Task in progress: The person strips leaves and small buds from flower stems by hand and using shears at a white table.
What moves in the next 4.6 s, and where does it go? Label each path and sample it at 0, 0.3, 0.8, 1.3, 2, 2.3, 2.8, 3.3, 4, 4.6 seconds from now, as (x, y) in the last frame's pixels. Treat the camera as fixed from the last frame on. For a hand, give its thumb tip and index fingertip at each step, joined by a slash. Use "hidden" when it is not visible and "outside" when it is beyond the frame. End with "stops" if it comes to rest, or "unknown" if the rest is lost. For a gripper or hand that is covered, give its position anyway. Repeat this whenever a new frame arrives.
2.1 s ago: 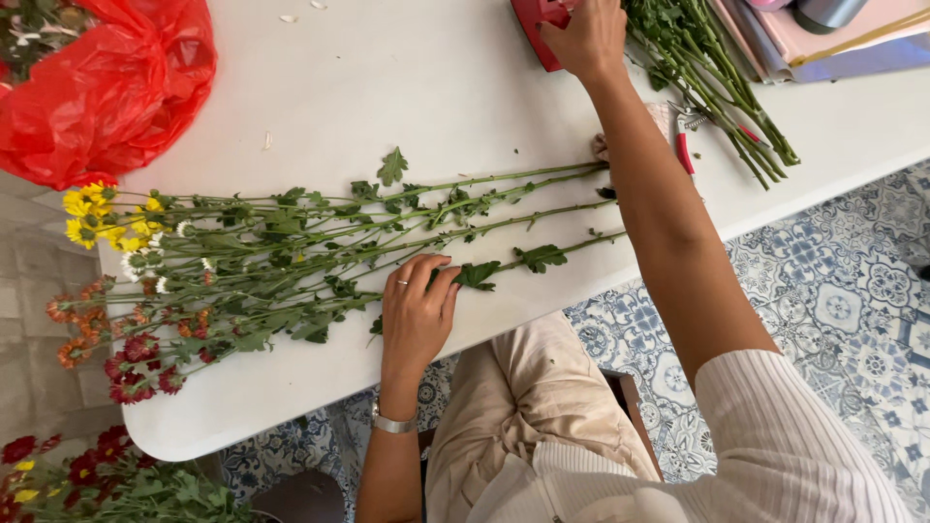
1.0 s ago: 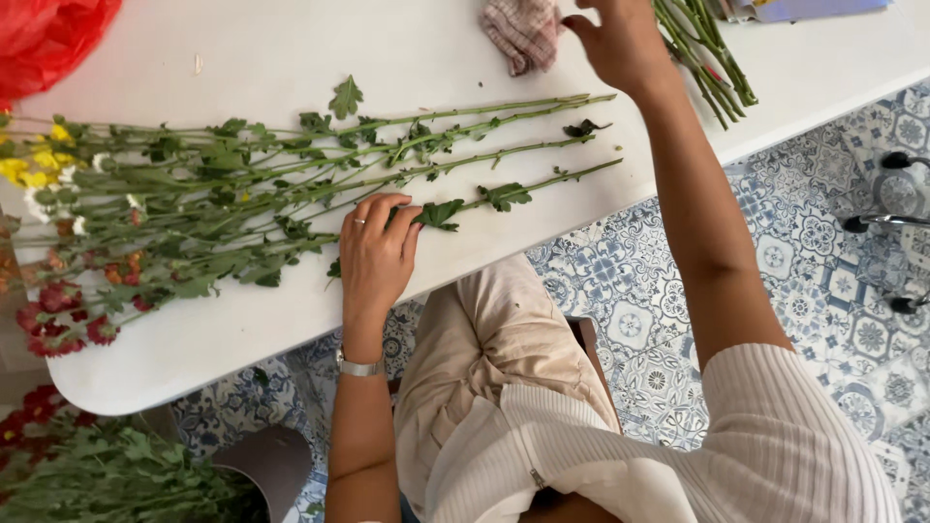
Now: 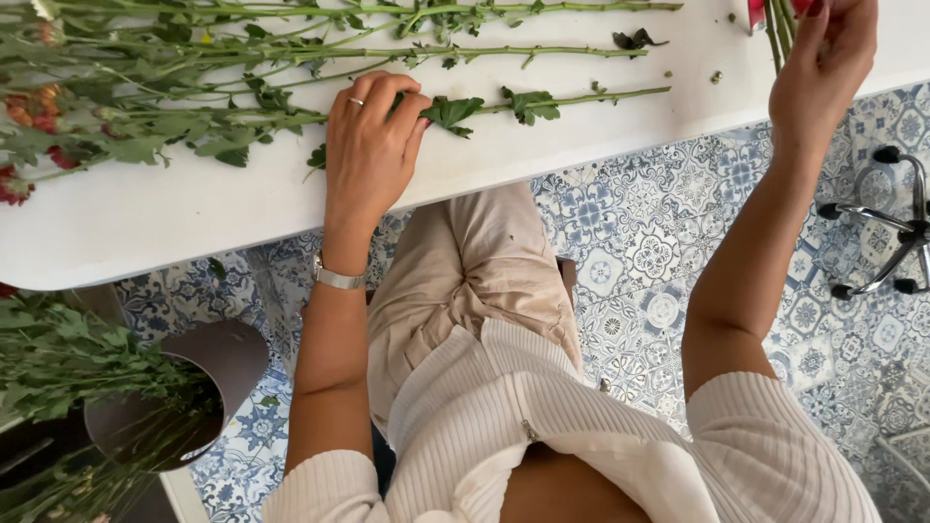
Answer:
red-handled shears: (770, 12) outside (727, 8) (695, 2) (822, 91) (904, 123) outside outside outside (902, 284)
dark red chrysanthemum stem: (298, 119) (298, 119) (298, 119) (298, 119) (341, 100) (372, 97) (347, 105) (355, 99) (294, 99) (288, 110)
left hand: (420, 119)/(422, 107) (431, 113)/(430, 100) (531, 121)/(534, 47) (545, 91)/(552, 44) (492, 102)/(497, 90) (507, 90)/(507, 88) (506, 115)/(525, 100) (385, 134)/(386, 119) (392, 122)/(393, 82) (412, 141)/(389, 87)
right hand: (825, 5)/(809, 9) (812, 50)/(801, 57) (617, 132)/(624, 125) (539, 120)/(616, 70) (665, 171)/(669, 107) (696, 184)/(680, 101) (715, 188)/(685, 67) (714, 208)/(687, 88) (712, 218)/(677, 112) (708, 206)/(677, 109)

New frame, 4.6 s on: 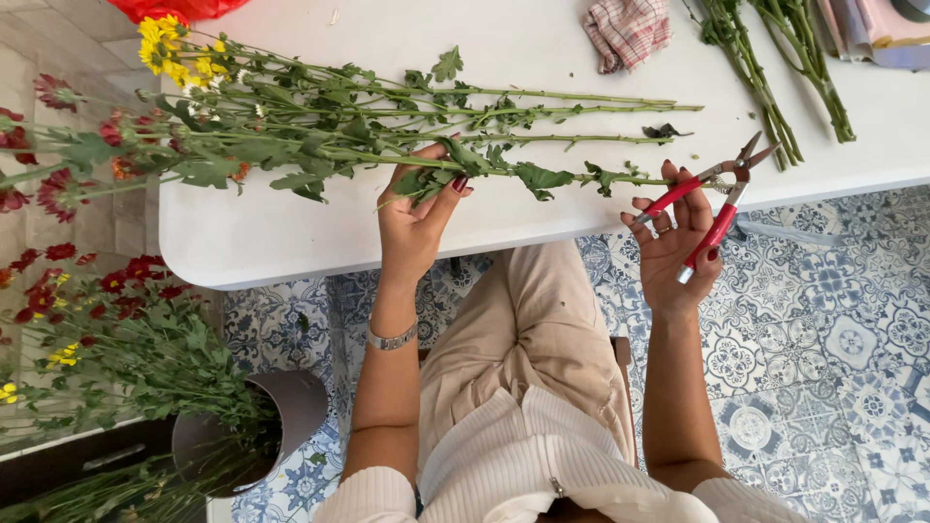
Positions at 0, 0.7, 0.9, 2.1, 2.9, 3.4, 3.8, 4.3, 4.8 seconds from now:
red-handled shears: (716, 189) (692, 161) (694, 159) (541, 241) (511, 234) (513, 233) (519, 266) (500, 262) (481, 245)
dark red chrysanthemum stem: (381, 158) (411, 169) (409, 169) (442, 182) (445, 171) (438, 179) (435, 190) (434, 191) (439, 164)
left hand: (460, 182)/(448, 147) (435, 196)/(421, 146) (434, 190)/(425, 155) (428, 193)/(432, 189) (435, 197)/(439, 198) (435, 198)/(437, 197) (382, 186)/(385, 171) (420, 214)/(426, 211) (418, 179)/(419, 187)
right hand: (713, 248)/(685, 176) (703, 198)/(670, 165) (700, 196)/(669, 161) (595, 267)/(524, 242) (545, 251)/(492, 248) (548, 249)/(492, 248) (551, 293)/(514, 269) (530, 287)/(495, 262) (522, 264)/(475, 252)

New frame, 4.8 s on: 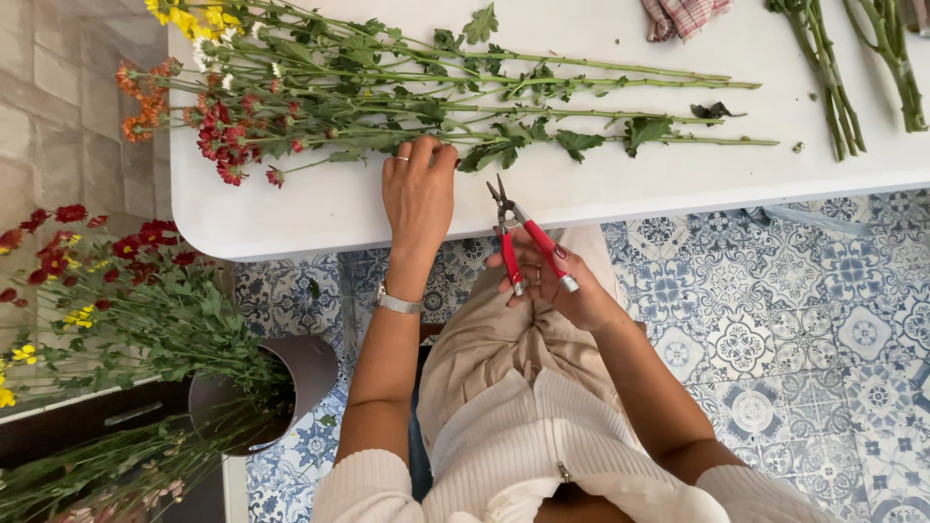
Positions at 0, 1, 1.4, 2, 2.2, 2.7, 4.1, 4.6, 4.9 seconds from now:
red-handled shears: (514, 230) (490, 206) (497, 211) (645, 241) (677, 239) (718, 212) (684, 207) (679, 204) (674, 202)
dark red chrysanthemum stem: (472, 138) (472, 147) (471, 146) (481, 150) (494, 151) (535, 169) (519, 150) stops
left hand: (448, 154)/(449, 163) (451, 159)/(449, 169) (437, 162)/(445, 160) (563, 161)/(569, 140) (568, 154)/(576, 156) (584, 165)/(602, 165) (571, 151)/(566, 158) (574, 162)/(570, 164) (572, 161)/(569, 163)
right hand: (559, 253)/(505, 235) (520, 217)/(474, 220) (523, 236)/(484, 224) (681, 291)/(615, 233) (705, 297)/(648, 230) (746, 297)/(688, 201) (641, 253)/(723, 193) (647, 249)/(718, 199) (647, 247)/(708, 198)

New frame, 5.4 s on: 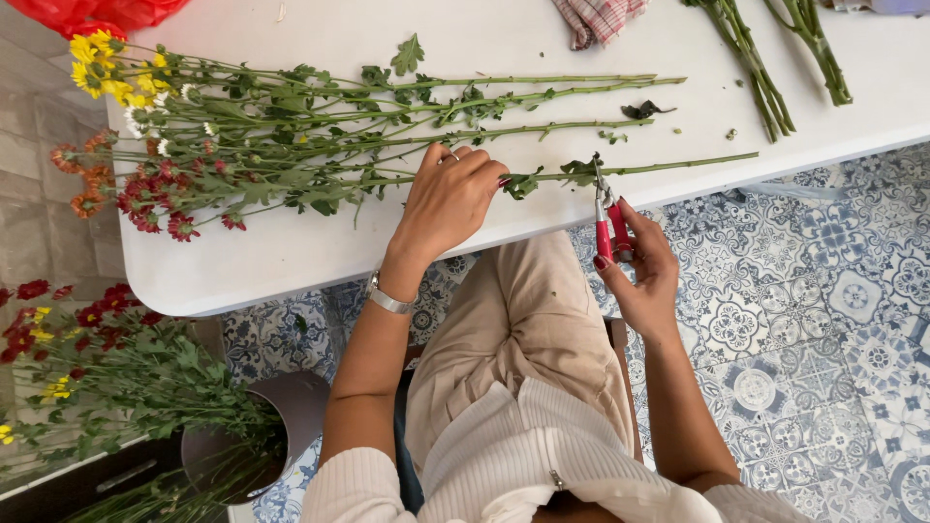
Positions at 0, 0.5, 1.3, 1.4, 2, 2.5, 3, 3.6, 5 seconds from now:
red-handled shears: (607, 212) (601, 211) (687, 203) (694, 195) (712, 205) (724, 196) (707, 194) (711, 196) (663, 26)
dark red chrysanthemum stem: (443, 180) (435, 179) (408, 188) (411, 185) (435, 178) (449, 189) (443, 191) (388, 181) (388, 181)
left hand: (501, 179)/(497, 184) (501, 181)/(494, 185) (532, 180)/(534, 154) (575, 182)/(580, 160) (652, 148)/(650, 150) (660, 165)/(665, 161) (655, 164)/(660, 159) (527, 185)/(537, 164) (390, 142)/(406, 120)
right hand: (594, 257)/(625, 204) (592, 262)/(630, 209) (720, 238)/(671, 211) (728, 237)/(673, 206) (699, 242)/(699, 204) (702, 244)/(713, 193) (680, 229)/(701, 199) (680, 237)/(728, 188) (643, 82)/(702, 10)

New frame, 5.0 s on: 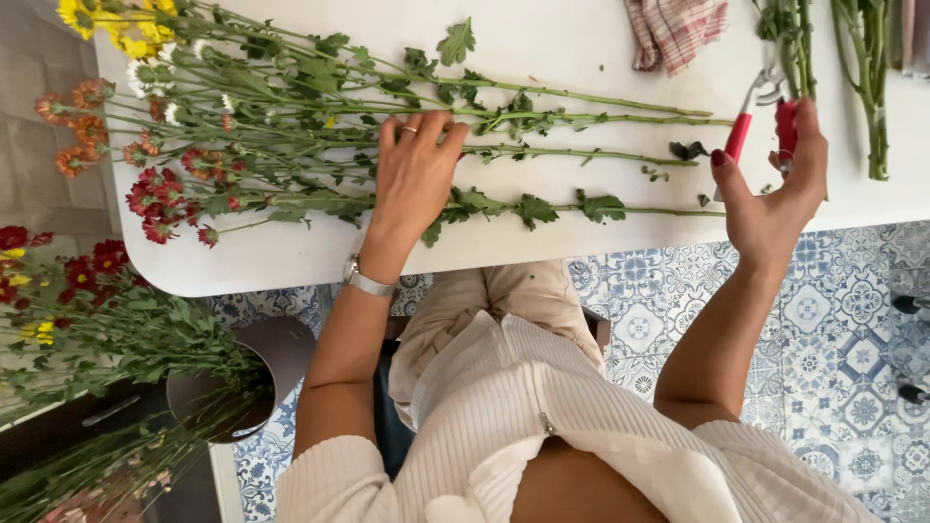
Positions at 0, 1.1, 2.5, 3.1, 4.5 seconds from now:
red-handled shears: (764, 110) (756, 150) stops
orange chrysanthemum stem: (381, 150) (402, 137) (421, 115) (389, 123) (442, 156)
left hand: (436, 149)/(458, 131) (406, 145)/(429, 140) (306, 130)/(290, 128) (297, 136)/(250, 99) (481, 184)/(485, 165)
right hand: (723, 157)/(806, 99) (708, 161)/(723, 123) (610, 146)/(607, 149) (595, 151)/(602, 148) (591, 164)/(589, 157)

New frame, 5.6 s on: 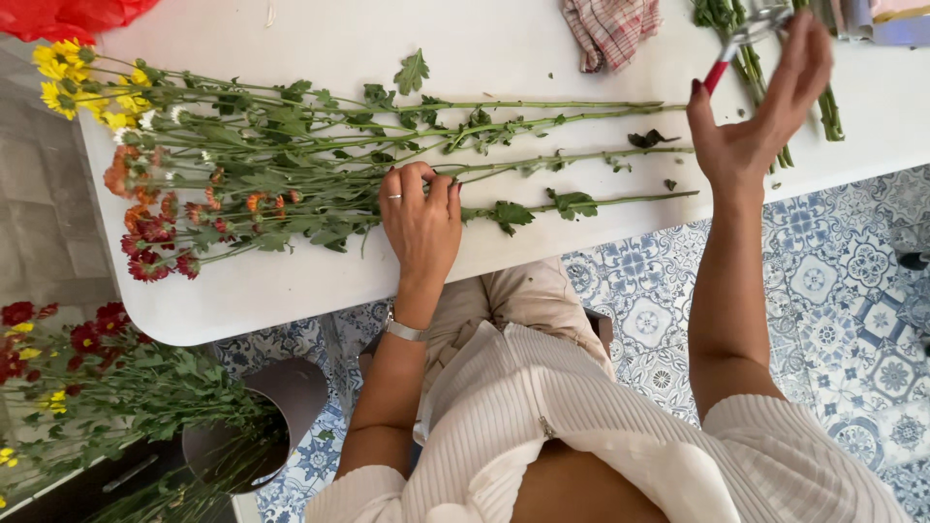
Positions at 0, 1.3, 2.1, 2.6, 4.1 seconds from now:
red-handled shears: (753, 36) (651, 204) (592, 187) (587, 180) (788, 186)
orange chrysanthemum stem: (407, 177) (440, 167) (491, 138) (502, 135) (463, 150)
left hand: (454, 181)/(445, 186) (546, 143)/(546, 152) (565, 121)/(569, 124) (568, 120)/(575, 126) (700, 97)/(714, 82)
right hand: (700, 83)/(802, 20) (647, 242)/(644, 199) (629, 209)/(557, 198) (624, 207)/(556, 192) (750, 216)/(759, 166)

